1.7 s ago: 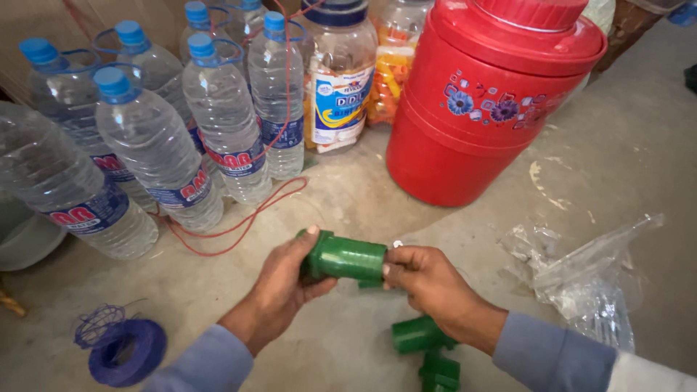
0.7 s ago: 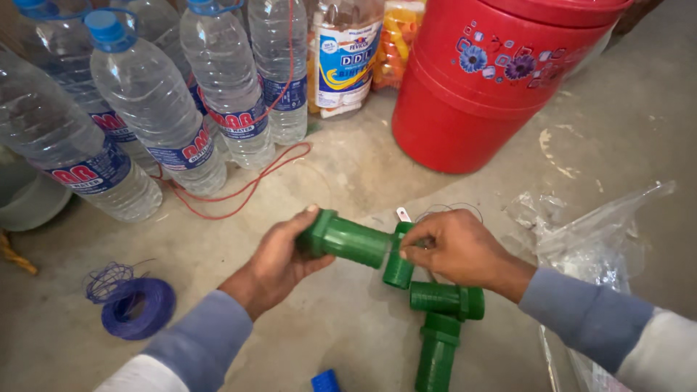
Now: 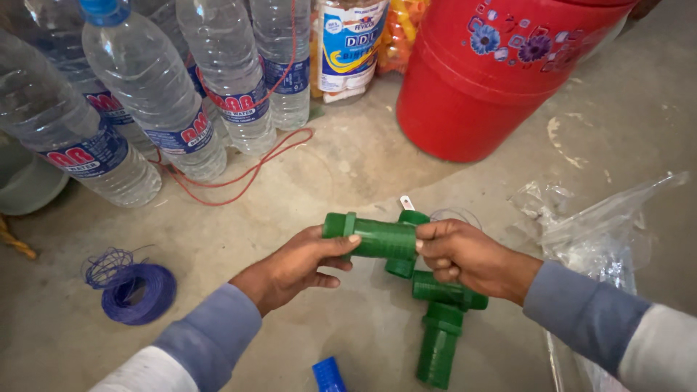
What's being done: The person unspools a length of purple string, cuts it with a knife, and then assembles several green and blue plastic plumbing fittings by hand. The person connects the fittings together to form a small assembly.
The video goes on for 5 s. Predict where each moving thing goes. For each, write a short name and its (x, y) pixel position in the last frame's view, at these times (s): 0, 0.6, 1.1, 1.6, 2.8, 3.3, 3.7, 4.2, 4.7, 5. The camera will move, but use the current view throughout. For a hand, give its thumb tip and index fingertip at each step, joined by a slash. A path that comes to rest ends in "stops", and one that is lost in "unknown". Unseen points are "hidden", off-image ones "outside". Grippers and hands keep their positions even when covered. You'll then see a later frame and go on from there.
green plastic hose fitting: (369, 236) (384, 249) (372, 234) (387, 243) (388, 245) (326, 225) (339, 239) (353, 255) (367, 270) (367, 270)
green plastic hose fitting: (448, 290) (448, 290) (448, 290) (448, 290) (448, 290) (448, 290) (448, 290) (448, 290) (448, 290) (466, 291)
length of thin purple string: (454, 213) hidden hidden hidden hidden (448, 247) (446, 245) (443, 244) (442, 243) (449, 241)
left hand: (372, 233)/(375, 235) (386, 279)/(384, 266) (373, 236)/(364, 238) (363, 248)/(358, 252) (356, 234)/(357, 234) (246, 94)/(256, 107) (388, 192)/(386, 204) (417, 227)/(413, 233) (440, 283)/(426, 279) (457, 283)/(445, 300)
right hand: (412, 246)/(424, 245) (413, 246)/(427, 227) (416, 231)/(416, 223) (416, 232)/(422, 216) (414, 234)/(400, 219) (436, 226)/(438, 210) (395, 234)/(385, 201) (403, 230)/(390, 219) (432, 188)/(423, 188) (435, 190)/(436, 199)

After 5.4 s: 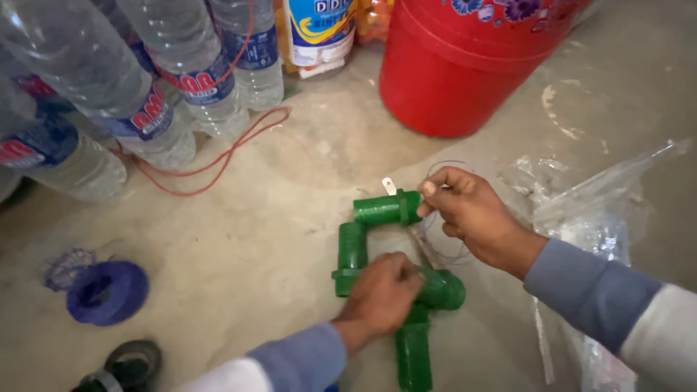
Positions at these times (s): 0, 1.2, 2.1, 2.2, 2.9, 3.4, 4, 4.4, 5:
green plastic hose fitting: (436, 287) (412, 321) (320, 213) (330, 210) (326, 208) (331, 204) (344, 210) (354, 208) (361, 208)
length of thin purple string: (438, 223) (438, 255) (430, 260) (415, 262) (403, 256) (401, 268) (405, 270) stops
left hand: (429, 268)/(416, 271) (407, 367)/(388, 299) (300, 234)/(315, 206) (305, 234)/(319, 202) (308, 205)/(306, 196) (316, 207)/(320, 206) (303, 191)/(324, 202) (306, 196)/(328, 202) (282, 187)/(288, 189)
right hand: (421, 182)/(423, 189) (405, 202)/(405, 209) (389, 214)/(389, 217) (390, 218)/(388, 222) (380, 221)/(371, 222) (374, 220)/(358, 221) (382, 205)/(381, 223) (394, 194)/(387, 211) (397, 204)/(388, 210)

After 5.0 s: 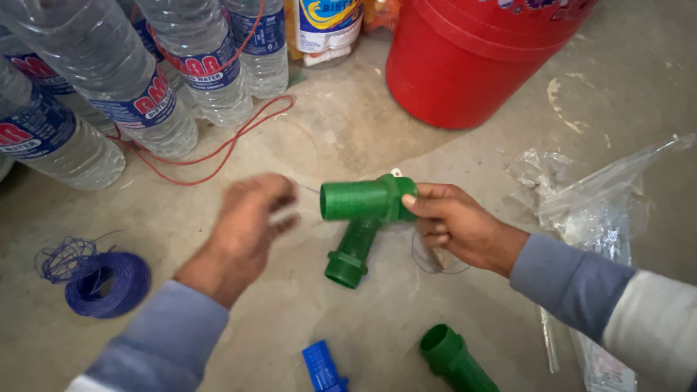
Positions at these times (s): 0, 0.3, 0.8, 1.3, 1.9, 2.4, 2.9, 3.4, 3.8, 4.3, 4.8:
green plastic hose fitting: (354, 252) (344, 238) (326, 221) (329, 220) stops
green plastic hose fitting: (396, 200) (396, 200) (395, 212) (387, 229) stops
green plastic hose fitting: (368, 199) (278, 235) (250, 256) (234, 234) (322, 282) stops
green plastic hose fitting: (455, 360) (455, 360) (455, 360) (455, 360) (455, 360) (456, 385) (390, 333) (288, 215) (337, 232) (359, 238) (358, 234)
length of thin purple string: (419, 258) (439, 231) (451, 241) (443, 250) (435, 259) (411, 264) (424, 264) (401, 268) (401, 264) (424, 269) (424, 275)
left hand: (291, 176)/(297, 179) (160, 78)/(165, 99) (229, 94)/(232, 103) (394, 158)/(375, 170) (426, 382)/(426, 315) (421, 383)/(421, 357) (368, 288)/(379, 285) (244, 189)/(251, 166) (310, 226)/(323, 182) (339, 262)/(346, 202) (336, 248)/(343, 194)
right hand: (405, 195)/(395, 202) (437, 180)/(430, 174) (420, 181)/(409, 176) (371, 208)/(351, 193) (405, 160)/(390, 167) (401, 185)/(392, 193) (407, 203)/(397, 211) (385, 238)/(380, 243) (384, 241)/(386, 246) (403, 230)/(410, 215) (404, 238)/(404, 215)

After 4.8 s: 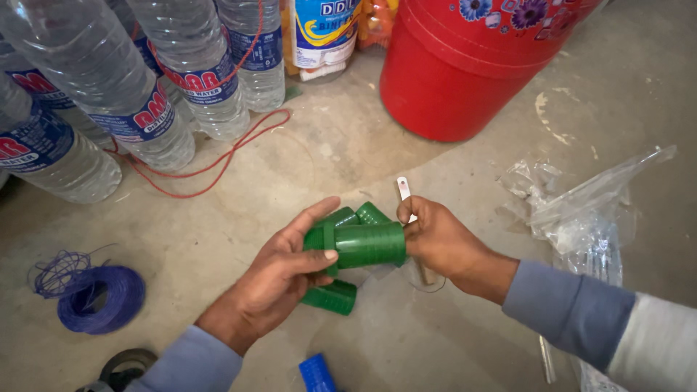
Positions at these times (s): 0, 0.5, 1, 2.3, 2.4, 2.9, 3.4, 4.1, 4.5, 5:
green plastic hose fitting: (325, 295) (325, 295) (325, 295) (298, 310) (292, 335) (291, 378) stops
green plastic hose fitting: (355, 245) (342, 233) (350, 232) (266, 270) (251, 288) (244, 330) stops
length of thin purple string: (420, 285) (416, 288) (413, 284) (146, 231) (156, 238) (385, 222) (399, 244) (417, 274) (398, 301) (366, 281)
left hand: (333, 259)/(339, 205) (323, 237)/(314, 208) (313, 232)/(307, 202) outside (59, 84)/(19, 34) (388, 248)/(377, 214) (404, 268)/(417, 269) (416, 272)/(418, 282) (390, 263)/(384, 280) (359, 240)/(359, 257)
right hand: (400, 249)/(400, 226) (390, 224)/(392, 217) (390, 229)/(404, 213) (423, 201)/(428, 199) (419, 200)/(425, 198) (401, 182)/(392, 182) (415, 162)/(400, 180) (421, 153)/(410, 183) (445, 132)/(438, 158) (413, 192)/(417, 199)

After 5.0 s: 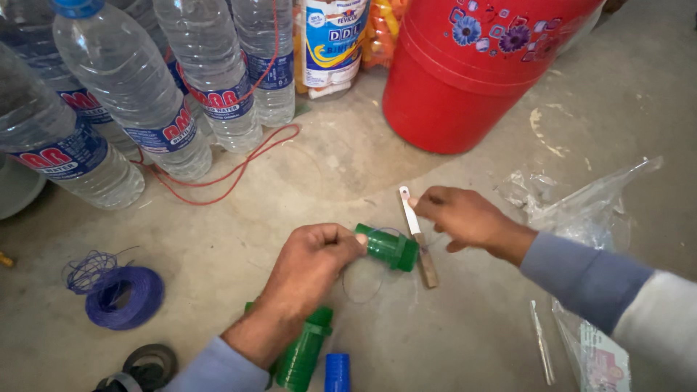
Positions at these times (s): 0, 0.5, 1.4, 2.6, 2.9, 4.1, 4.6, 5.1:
blue plastic hose fitting: (337, 373) (337, 373) outside (346, 275) (340, 280) (356, 277) (354, 271) (334, 249)
length of thin purple string: (370, 283) (360, 242) (413, 253) (415, 332) (402, 331) (420, 321) (424, 313) (406, 297)
left hand: (364, 243)/(364, 259) (355, 245)/(351, 254) (342, 386)/(334, 366) (329, 283)/(331, 286) (335, 294)/(334, 293) (373, 320)/(370, 303) (341, 308)/(351, 298) (321, 268)/(336, 265)
right hand: (414, 200)/(419, 207) (365, 249)/(362, 238) (406, 204)/(393, 209) (387, 273)/(375, 275) (377, 275)/(381, 297) (388, 244)/(406, 278) (375, 215)/(407, 270) (376, 218)/(380, 247)

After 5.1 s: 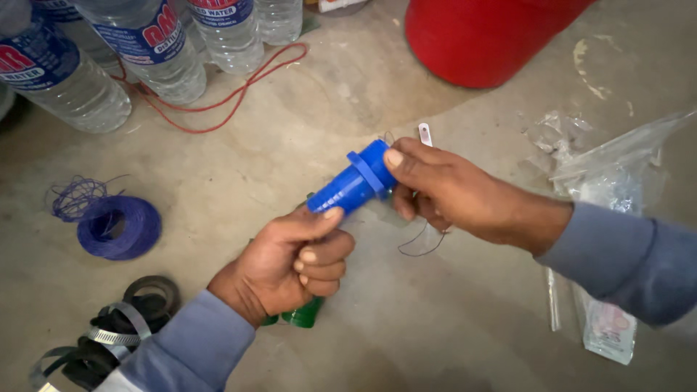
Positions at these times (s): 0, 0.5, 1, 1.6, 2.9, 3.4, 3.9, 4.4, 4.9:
blue plastic hose fitting: (353, 182) (339, 185) (359, 207) (377, 224) (362, 205) (383, 219) (457, 205) (419, 258) (419, 258)
length of thin purple string: (420, 242) (428, 234) (420, 242) (436, 258) (431, 242) (364, 271) (285, 136) (449, 116) (368, 179)
left hand: (331, 207)/(347, 205) (307, 189)/(333, 200) (334, 210)/(340, 224) (372, 253)/(372, 247) (337, 224)/(336, 206) (348, 213)/(346, 224) (121, 97)/(112, 93) (372, 126)/(366, 142) (369, 124)/(393, 49)
right hand: (394, 154)/(396, 188) (416, 187)/(407, 183) (405, 215)/(394, 204) (405, 227)/(403, 186) (411, 209)/(396, 176) (388, 253)/(378, 210) (460, 230)/(435, 195) (373, 190)/(335, 148) (337, 201)/(316, 189)

